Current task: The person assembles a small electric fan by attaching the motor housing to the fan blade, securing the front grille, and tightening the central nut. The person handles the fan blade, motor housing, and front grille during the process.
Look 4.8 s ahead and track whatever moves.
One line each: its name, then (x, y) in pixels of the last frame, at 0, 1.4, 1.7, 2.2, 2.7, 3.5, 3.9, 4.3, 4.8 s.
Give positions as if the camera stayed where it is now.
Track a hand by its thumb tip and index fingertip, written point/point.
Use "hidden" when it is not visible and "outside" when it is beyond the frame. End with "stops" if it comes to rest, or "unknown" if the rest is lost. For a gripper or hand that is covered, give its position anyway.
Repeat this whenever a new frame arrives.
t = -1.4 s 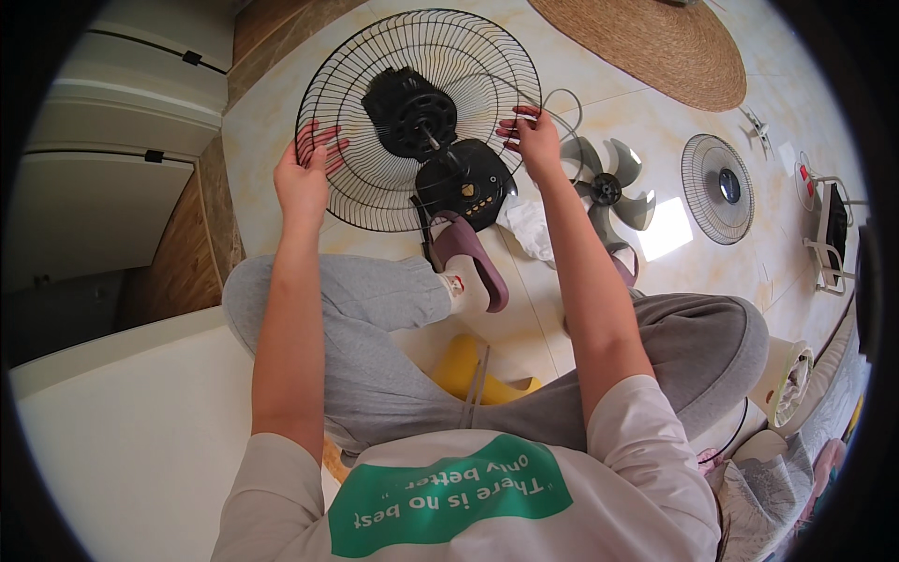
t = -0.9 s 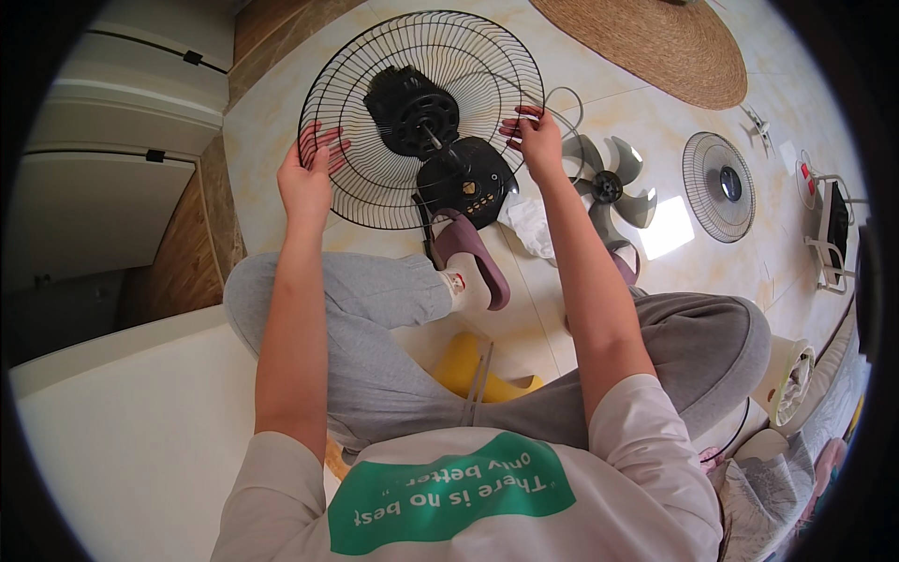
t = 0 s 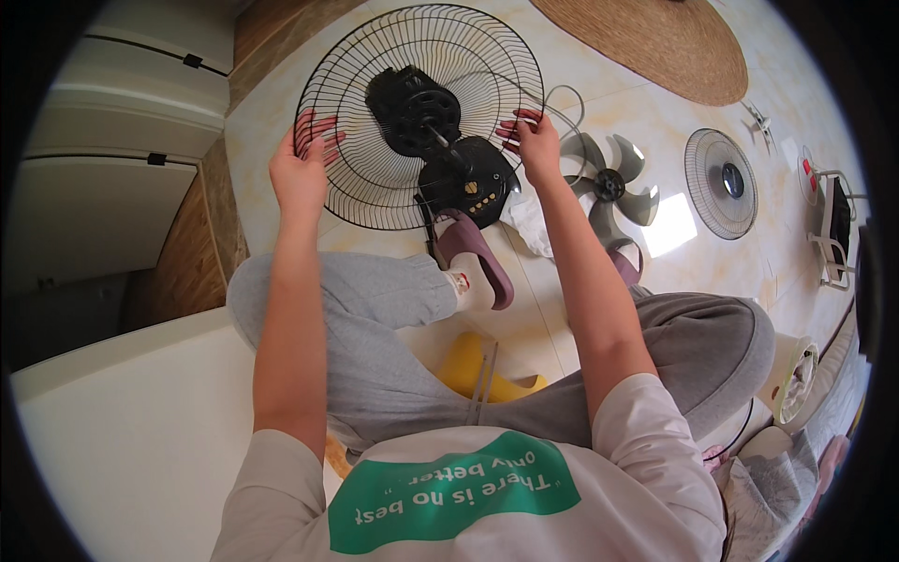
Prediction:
black wire fan grille: (420, 117) (418, 117) (419, 116) (421, 117) (424, 117) (465, 135) (582, 252) (572, 264) (574, 265)
left hand: (323, 137)/(317, 122) (319, 136)/(313, 118) (320, 137)/(315, 124) (324, 142)/(318, 129) (326, 144)/(319, 131) (363, 185)/(356, 154) (564, 373)/(596, 340) (575, 389)/(614, 368) (573, 392)/(615, 371)
right hand: (519, 121)/(515, 114) (517, 120)/(512, 112) (518, 115)/(515, 107) (508, 110)/(521, 103) (509, 109)/(520, 106) (552, 104)/(536, 114) (595, 134)/(556, 125) (584, 136)/(539, 124) (583, 136)/(539, 124)

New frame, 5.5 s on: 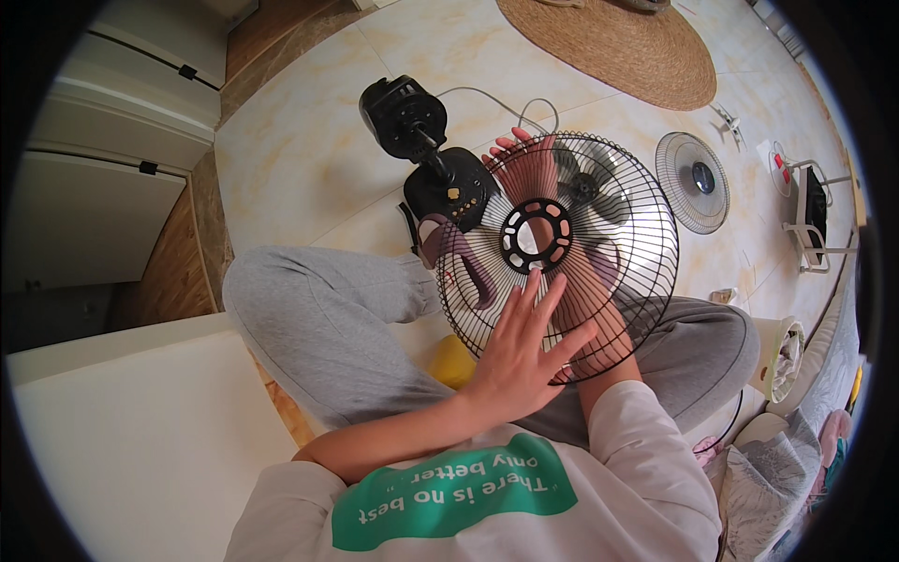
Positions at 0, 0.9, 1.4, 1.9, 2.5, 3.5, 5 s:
black wire fan grille: (552, 251) (550, 249) (421, 132) (405, 140) (406, 131) (406, 128) (532, 239)
left hand: (562, 374)/(596, 325) (556, 375)/(593, 306) (345, 174)/(346, 123) (313, 173)/(322, 137) (313, 151)/(314, 130) (316, 150)/(319, 127) (357, 192)/(355, 129)
right hand: (552, 137)/(512, 132) (548, 134)/(509, 131) (518, 122)/(508, 115) (506, 125)/(499, 120) (506, 121)/(497, 114) (507, 113)/(497, 108) (603, 238)/(603, 242)

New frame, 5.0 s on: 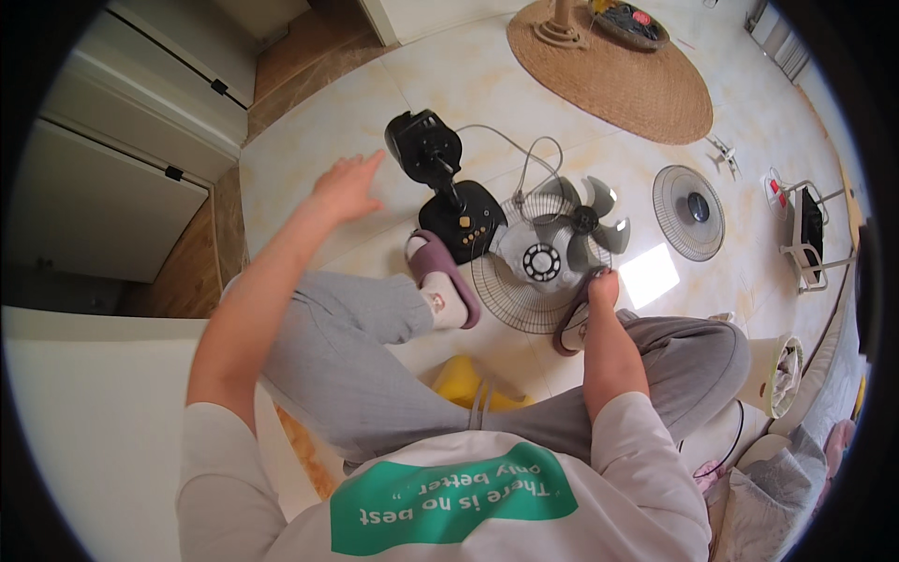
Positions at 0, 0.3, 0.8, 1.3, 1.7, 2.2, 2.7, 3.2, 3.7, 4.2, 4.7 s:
black plastic ring nut: hidden hidden (437, 155) (429, 155) (439, 156) (431, 155) (419, 154) (436, 155) (412, 155) (401, 152) (411, 153)
left hand: (380, 211)/(381, 155) (381, 187)/(397, 120) (413, 178)/(437, 111) stops
right hand: (604, 268)/(604, 272) (564, 220)/(582, 213) (436, 164)/(462, 152) (455, 169)/(453, 146) (443, 170)/(462, 158) (442, 176)/(454, 150) (431, 163)/(451, 143) (443, 165)/(462, 152) (429, 185)/(434, 160) (427, 170)/(436, 176) (436, 177)/(452, 180)

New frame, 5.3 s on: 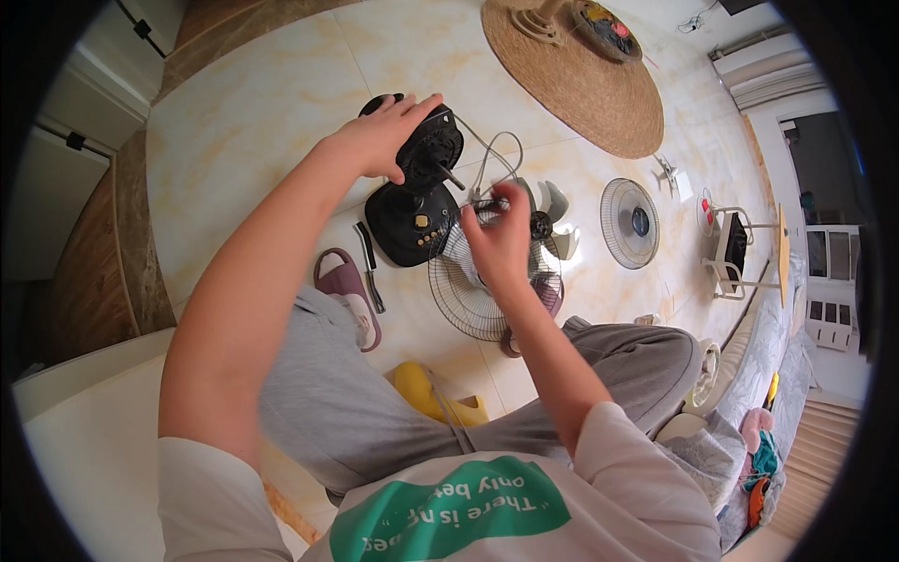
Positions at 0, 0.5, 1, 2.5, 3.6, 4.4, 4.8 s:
black wire fan grille: (489, 273) (489, 273) (515, 273) (416, 152) (417, 155) (415, 146) (405, 134)
black plastic ring nut: (487, 208) (444, 345) (451, 339) stops
left hand: (391, 173)/(436, 97) (424, 300)/(413, 288) (445, 283)/(444, 264) (303, 207)/(287, 178) (339, 228)/(327, 213) (328, 215)/(313, 194) (260, 106)/(263, 108)
right hand: (458, 219)/(489, 201) (438, 365)/(442, 353) (568, 250)/(567, 257) (511, 122)/(490, 129) (508, 99)/(492, 109) (505, 93)/(488, 103) (500, 90)/(483, 99)

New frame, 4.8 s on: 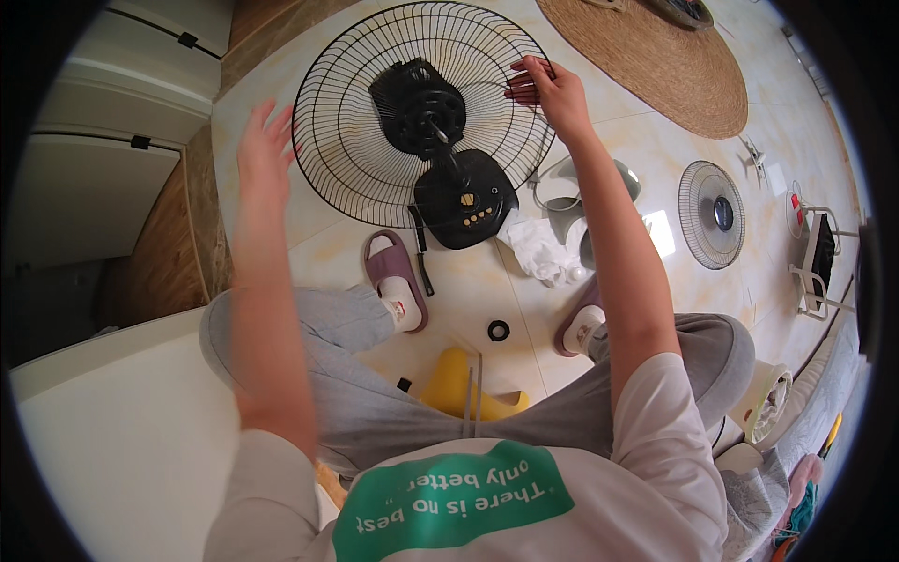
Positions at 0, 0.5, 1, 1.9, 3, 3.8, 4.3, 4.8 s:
black wire fan grille: (426, 115) (431, 135) (440, 137) (450, 135) (425, 136) stops
black plastic ring nut: (499, 330) (499, 330) (499, 330) (499, 330) (499, 330) (491, 286) (439, 163) (444, 152)
left hand: (272, 109)/(285, 106) (385, 82)/(401, 76) (400, 93)/(409, 77) (411, 96)/(419, 76) (428, 82)/(449, 53) (419, 83)/(454, 54) (429, 88)/(454, 54) (431, 86)/(452, 55)
right hand: (527, 57)/(513, 69) (526, 70)/(515, 81) (541, 69)/(536, 78) (552, 73)/(548, 78) (581, 91)/(591, 90) (483, 292)/(503, 281) (442, 174)/(466, 143) (441, 169)/(470, 153)

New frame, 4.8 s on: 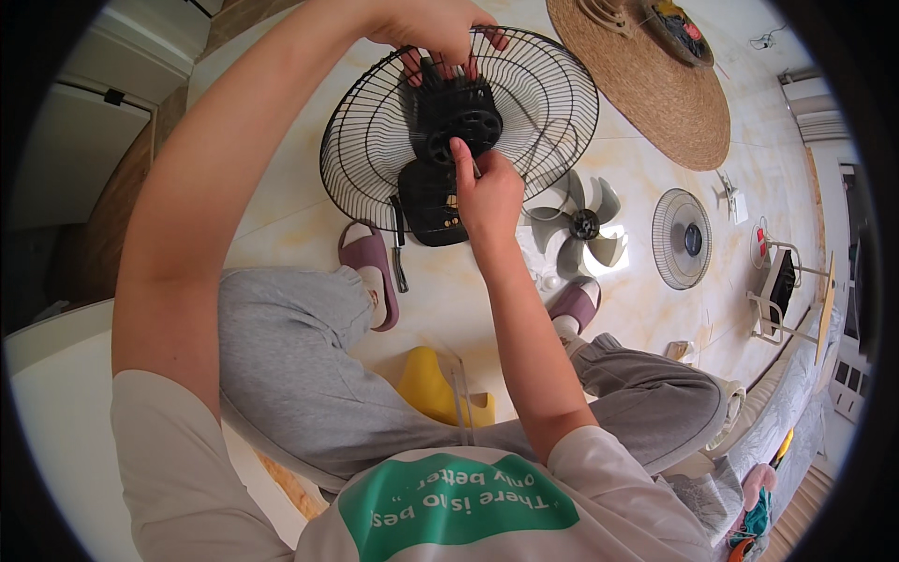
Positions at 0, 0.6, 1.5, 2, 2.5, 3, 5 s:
left hand: (475, 79)/(491, 51) (476, 81)/(492, 60) (466, 83)/(493, 70) (474, 81)/(488, 72) (511, 18)/(486, 46) (453, 64)/(447, 68) (446, 78)/(439, 75)
right hand: (448, 164)/(479, 153) (447, 156)/(494, 131) (452, 175)/(484, 156) (449, 151)/(479, 153) (447, 147)/(475, 155) (452, 142)/(488, 136) (453, 159)/(478, 140)

